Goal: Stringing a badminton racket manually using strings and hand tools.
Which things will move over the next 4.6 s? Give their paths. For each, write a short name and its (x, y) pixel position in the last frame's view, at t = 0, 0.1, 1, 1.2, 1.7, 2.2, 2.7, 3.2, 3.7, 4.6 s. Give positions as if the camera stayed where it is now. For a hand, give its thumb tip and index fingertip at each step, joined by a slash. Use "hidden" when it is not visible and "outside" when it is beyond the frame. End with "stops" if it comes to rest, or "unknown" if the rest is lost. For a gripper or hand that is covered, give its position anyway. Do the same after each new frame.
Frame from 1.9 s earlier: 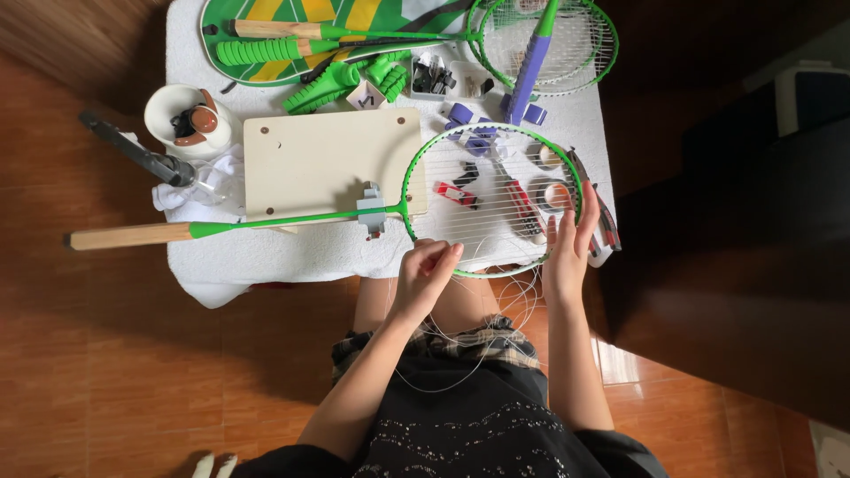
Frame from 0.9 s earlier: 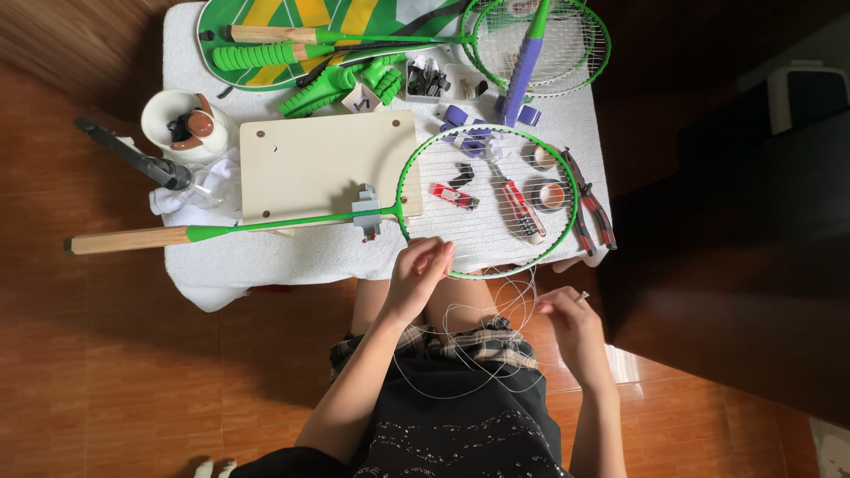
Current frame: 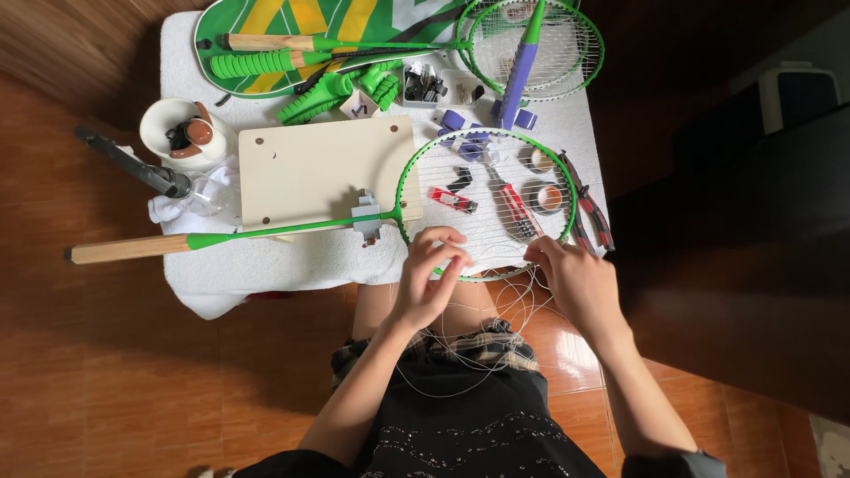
white racket string: (483, 316) (478, 319) (479, 315) (481, 312) (491, 315) (500, 315) (508, 306) (486, 332) (502, 320) (496, 311)
left hand: (463, 261)/(466, 265) (466, 259)/(471, 236) (466, 263)/(445, 285) (468, 256)/(465, 270) (476, 275)/(470, 245) (478, 294)/(472, 288) (476, 274)/(476, 297) (534, 282)/(552, 272) (512, 323)/(519, 327) (476, 298)/(472, 323)
right hand: (532, 255)/(534, 251) (513, 271)/(508, 263) (536, 273)/(540, 270) (564, 274)/(560, 269) (568, 281)/(569, 285) (565, 267)/(567, 280) (608, 264)/(606, 277) (554, 356)/(542, 357) (613, 207)/(602, 197) (566, 161)/(550, 156)

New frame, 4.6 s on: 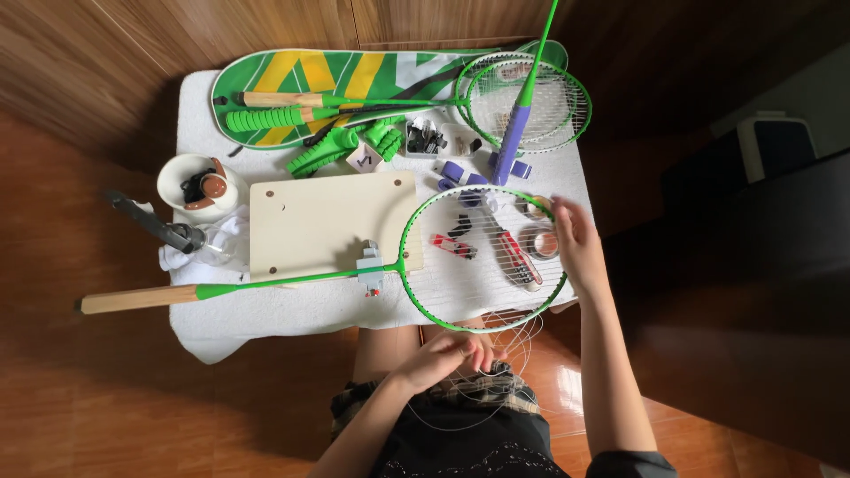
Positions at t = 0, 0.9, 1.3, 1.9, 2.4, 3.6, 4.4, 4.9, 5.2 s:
white racket string: (494, 356) (480, 357) (479, 354) (482, 356) (482, 361) stops
left hand: (475, 343)/(471, 368) (461, 329)/(455, 349) (454, 325)/(456, 346) (458, 325)/(459, 346) (423, 308)/(427, 307) (455, 217)/(451, 223) (459, 220)/(453, 226) (452, 216)/(447, 235) (452, 217)/(448, 231)
right hand: (560, 210)/(544, 203) (484, 216)/(485, 215) (480, 218)/(483, 212) (479, 223)/(486, 227) (481, 221)/(484, 228) (495, 219)/(494, 220) (487, 223)/(491, 232) (495, 224)/(495, 224) (484, 229)/(490, 229)

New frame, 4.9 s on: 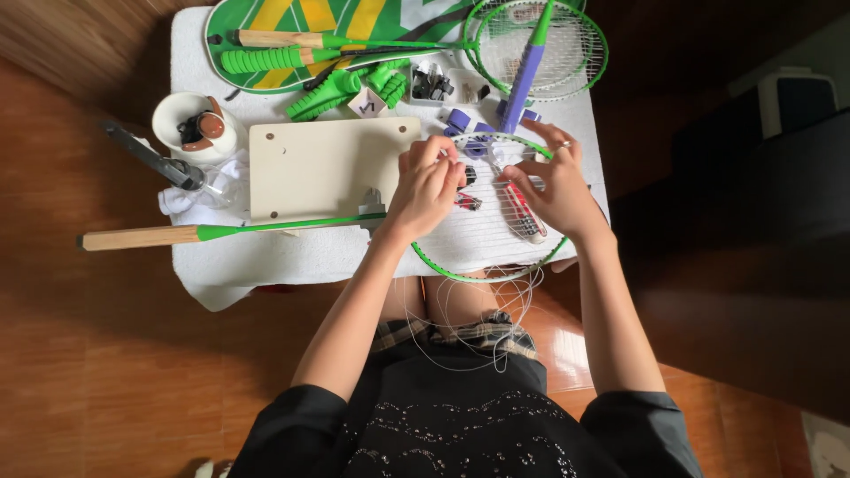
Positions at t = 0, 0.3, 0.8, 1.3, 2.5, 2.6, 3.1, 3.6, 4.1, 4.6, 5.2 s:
left hand: (461, 167)/(455, 189) (461, 168)/(457, 184) (459, 171)/(449, 197) (453, 165)/(453, 190) (454, 171)/(453, 199) (459, 174)/(451, 197) (452, 176)/(441, 208) (453, 173)/(446, 206) (464, 192)/(453, 217) (447, 180)/(452, 213) (466, 196)/(452, 224)
right hand: (506, 177)/(506, 178) (495, 182)/(501, 183) (497, 175)/(498, 184) (490, 191)/(498, 188) (488, 201)/(498, 201) (488, 196)/(496, 199) (506, 197)/(500, 199) (486, 205)/(499, 210) (490, 201)/(496, 215) (501, 217)/(496, 210) (498, 213)/(498, 207)

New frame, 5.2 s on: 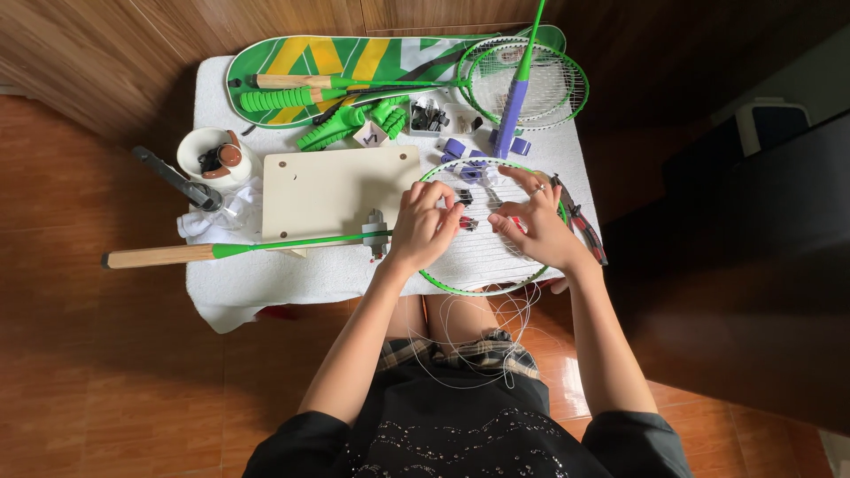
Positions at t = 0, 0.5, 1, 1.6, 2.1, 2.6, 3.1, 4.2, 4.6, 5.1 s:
left hand: (461, 211)/(449, 238) (452, 204)/(444, 232) (461, 214)/(444, 240) (449, 204)/(438, 235) (462, 216)/(448, 239) (443, 219)/(443, 250) (441, 210)/(446, 226) (435, 212)/(446, 232) (457, 231)/(453, 245) (438, 223)/(449, 258)
right hand: (491, 226)/(492, 222) (489, 238)/(490, 233) (488, 233)/(492, 230) (489, 249)/(491, 241) (482, 244)/(492, 241) (500, 243)/(501, 239) (487, 248)/(496, 246) (483, 250)/(491, 248) (484, 252)/(489, 250) (501, 238)/(486, 245)

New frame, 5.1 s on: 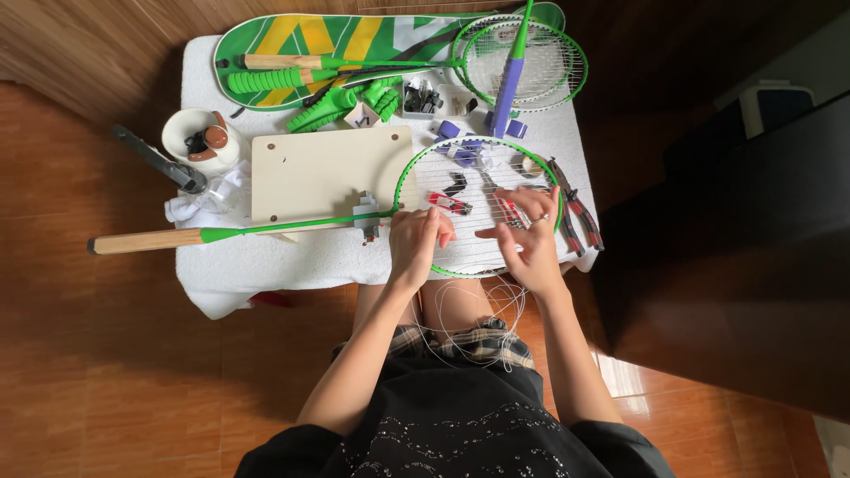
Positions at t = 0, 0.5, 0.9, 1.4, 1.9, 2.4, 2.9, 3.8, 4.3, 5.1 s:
left hand: (432, 209)/(443, 245) (431, 207)/(443, 211) (441, 214)/(444, 213) (430, 207)/(443, 221) (477, 244)/(458, 251) (469, 234)/(463, 248) (430, 216)/(465, 241) (472, 256)/(467, 253) (469, 254)/(464, 261) (463, 250)/(465, 260)
right hand: (496, 225)/(481, 232) (472, 241)/(484, 238) (474, 242)/(482, 240) (474, 251)/(475, 247) (477, 251)/(479, 244) (488, 247)/(488, 250) (475, 257)/(478, 249) (523, 233)/(508, 224) (552, 180)/(532, 166) (521, 260)/(525, 251)

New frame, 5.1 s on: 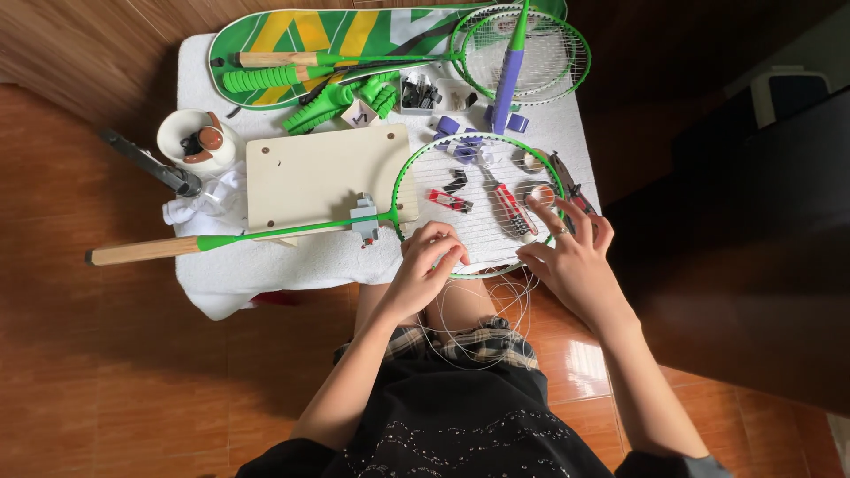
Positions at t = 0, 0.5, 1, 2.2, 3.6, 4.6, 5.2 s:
white racket string: (483, 315) (480, 313) (481, 313) (482, 313) (493, 309) (515, 306) (504, 300)
left hand: (461, 252)/(463, 263) (473, 265)/(473, 264) (471, 269)/(463, 270) (473, 273)/(468, 272) (519, 267)/(535, 282) (504, 274)/(519, 290) (470, 287)/(475, 306)
right hand: (522, 262)/(525, 252) (511, 257)/(505, 256) (496, 263)/(492, 262) (551, 280)/(549, 276) (568, 251)/(574, 273) (621, 317)/(594, 330) (752, 402)/(759, 391)

